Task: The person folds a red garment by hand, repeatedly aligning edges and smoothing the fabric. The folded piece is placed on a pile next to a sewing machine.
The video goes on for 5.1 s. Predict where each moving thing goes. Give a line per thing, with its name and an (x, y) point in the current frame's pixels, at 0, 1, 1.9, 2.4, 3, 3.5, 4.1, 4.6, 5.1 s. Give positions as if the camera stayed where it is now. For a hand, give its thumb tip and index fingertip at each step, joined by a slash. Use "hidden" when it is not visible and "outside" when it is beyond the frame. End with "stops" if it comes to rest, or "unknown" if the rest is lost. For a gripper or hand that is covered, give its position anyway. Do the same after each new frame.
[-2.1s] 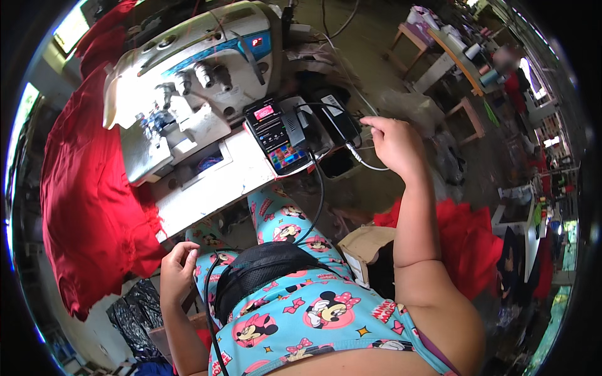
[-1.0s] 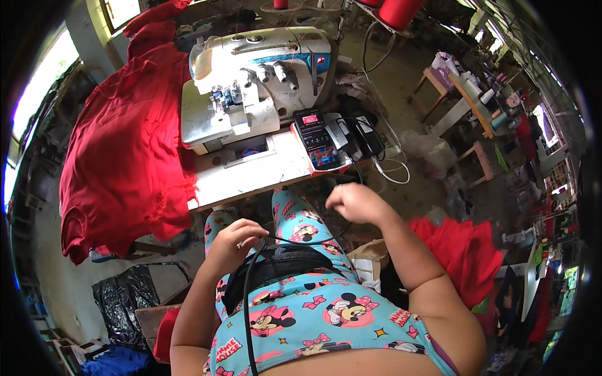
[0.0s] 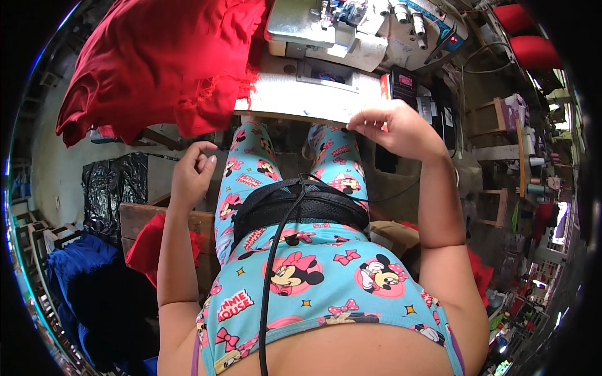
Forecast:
stack of red fabric pieces: (155, 249) (155, 249) (162, 240) (163, 237) (159, 158) (480, 130) (519, 117) (469, 113) (462, 115)
left hand: (214, 159)/(214, 151) (273, 191)/(272, 188) (158, 258)/(149, 253) (157, 249)/(148, 241) (65, 187)/(49, 115) (496, 105)/(472, 91) (531, 107)/(515, 79) (477, 104)/(457, 69) (472, 102)/(455, 75)
right hand: (361, 130)/(354, 127) (348, 160)/(340, 158) (315, 195)/(308, 188) (343, 204)/(337, 199) (322, 138)/(303, 137) (510, 175)/(483, 138) (535, 140)/(524, 127) (485, 127)/(470, 122) (479, 128)/(465, 124)

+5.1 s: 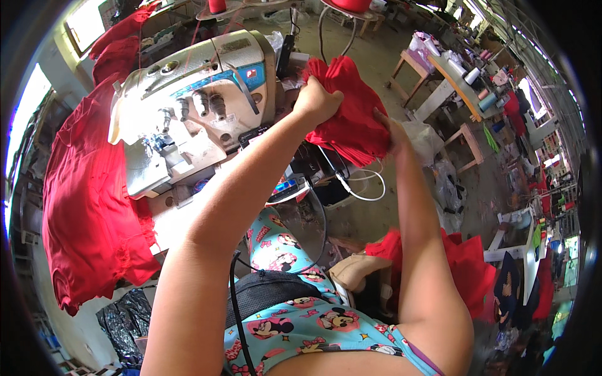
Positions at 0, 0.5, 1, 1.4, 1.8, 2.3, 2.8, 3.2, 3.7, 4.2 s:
stack of red fabric pieces: (348, 113) (342, 113) (340, 112) (343, 113) (347, 113) (326, 110) stops
left hand: (340, 97)/(312, 83) (329, 96)/(305, 89) (326, 94)/(308, 88) (329, 91)/(311, 87) (331, 91)/(318, 92) (197, 199)/(207, 197) (162, 231)/(173, 228) (147, 244)/(158, 239) (150, 250)/(159, 245) (144, 254)/(155, 250)
right hand: (375, 108)/(364, 115) (370, 110)/(360, 119) (369, 111)/(364, 122) (369, 113)/(363, 124) (373, 106)/(381, 104) (342, 94)/(344, 84) (342, 113)/(340, 93) (357, 89)/(353, 71) (323, 109)/(318, 95) (313, 83)/(316, 75)

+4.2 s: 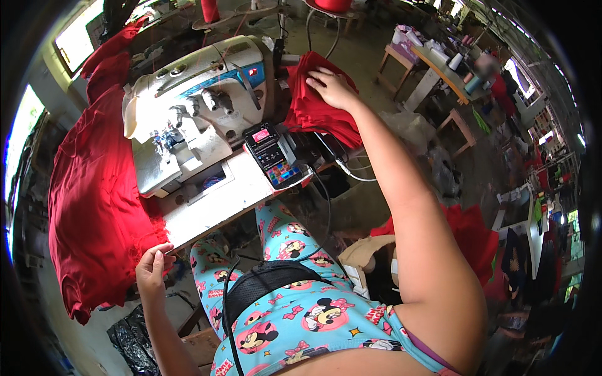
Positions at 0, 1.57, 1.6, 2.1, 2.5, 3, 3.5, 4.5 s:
red shirt body: (99, 202) (99, 202) (99, 202) (99, 202) (99, 202) (99, 202) (94, 206) (88, 218)
left hand: (158, 251)/(168, 247) (91, 242)/(77, 231) (91, 243)/(77, 232) (119, 240)/(98, 233) (161, 336)/(153, 336) (117, 300)/(102, 302) (109, 223)/(108, 231) (88, 224)/(74, 225)
right hand: (307, 80)/(308, 73) (112, 259)/(95, 251) (102, 250)/(81, 237) (157, 251)/(152, 244) (220, 238)/(217, 237) (185, 271)/(179, 269) (152, 243)/(153, 242) (121, 230)/(122, 215)

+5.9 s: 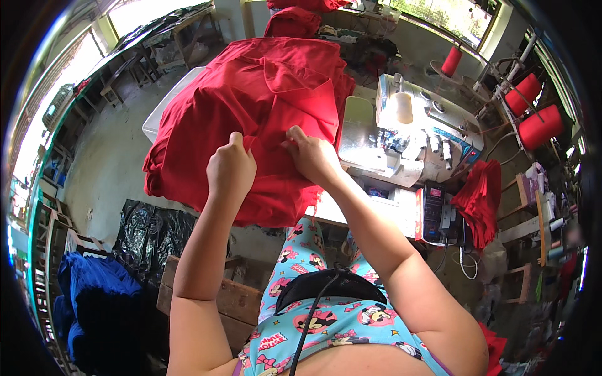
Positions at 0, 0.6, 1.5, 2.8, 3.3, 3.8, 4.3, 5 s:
red fabric sleeve piece: hidden hidden (478, 192) (473, 189) (524, 186) (486, 202) stops
left hand: (248, 147)/(238, 145) (251, 145)/(279, 126) (319, 205)/(329, 194) (298, 210)/(308, 201) (303, 212)/(315, 203) (310, 213)/(320, 206) (305, 216)/(316, 208) (306, 216)/(316, 206)
right hand: (285, 142)/(293, 138) (287, 164)/(294, 138) (500, 171)/(500, 162) (485, 174)/(495, 160) (545, 189)/(552, 167) (507, 200)/(513, 189) (449, 194)/(448, 185) (448, 193)/(445, 186)

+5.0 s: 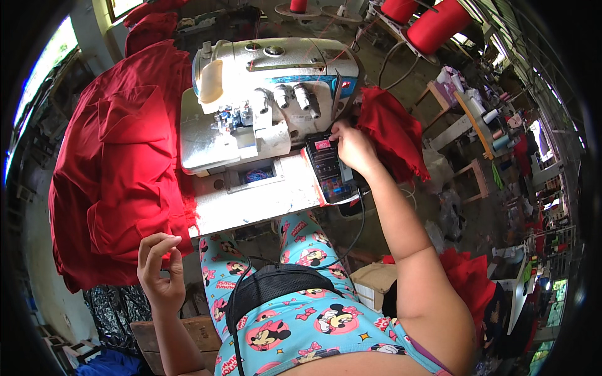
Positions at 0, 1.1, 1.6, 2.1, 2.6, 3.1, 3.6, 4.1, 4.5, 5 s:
red fabric sleeve piece: (392, 128) (392, 128) (379, 123) (377, 122) (391, 128) (255, 258) (210, 318) (170, 266) (156, 250) (153, 244)
left hand: (176, 253)/(177, 240) (173, 258)/(173, 246) (169, 261)/(170, 252) (170, 269)/(172, 260) (176, 267)/(177, 257) (225, 252)/(219, 235) (178, 270)/(182, 258) (141, 282)/(135, 281) (114, 224)/(110, 221) (123, 223)/(114, 226)
right hand: (342, 137)/(336, 131) (337, 140)/(329, 138) (384, 100)/(389, 94) (388, 96)/(391, 94) (405, 107)/(408, 101) (238, 240)/(237, 229) (196, 297)/(186, 269) (208, 271)/(196, 260) (161, 209)/(164, 198) (144, 201)/(137, 189)

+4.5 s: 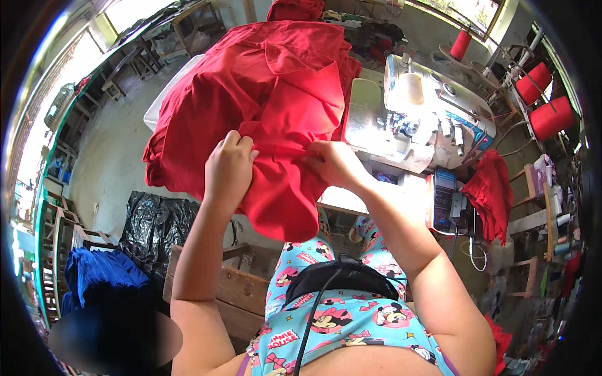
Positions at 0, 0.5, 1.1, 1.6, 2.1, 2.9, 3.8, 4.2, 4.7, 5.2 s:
red shirt body: (259, 108) (259, 107) (260, 105) (255, 94) (243, 93) (247, 95) (248, 101) (252, 109) stops
red fabric sleeve piece: (280, 193) (279, 185) (280, 185) (265, 187) (282, 225) (284, 223) (329, 162) (357, 171) (358, 162) (357, 160)
left hand: (252, 148)/(250, 144) (260, 153)/(249, 150) (260, 151)/(248, 148) (225, 146)/(231, 135) (245, 196)/(227, 187) (230, 189)/(225, 200) (361, 119)/(359, 120) (370, 131)/(364, 131) (369, 123)/(362, 117) (365, 123)/(360, 115)
right hand: (305, 161)/(310, 154) (292, 146)/(289, 132) (276, 151)/(282, 140) (270, 147)/(269, 138) (249, 178)/(240, 168) (253, 173)/(251, 159) (349, 140)/(354, 139) (378, 151)/(381, 156) (384, 143)/(386, 146) (384, 145)/(384, 146)

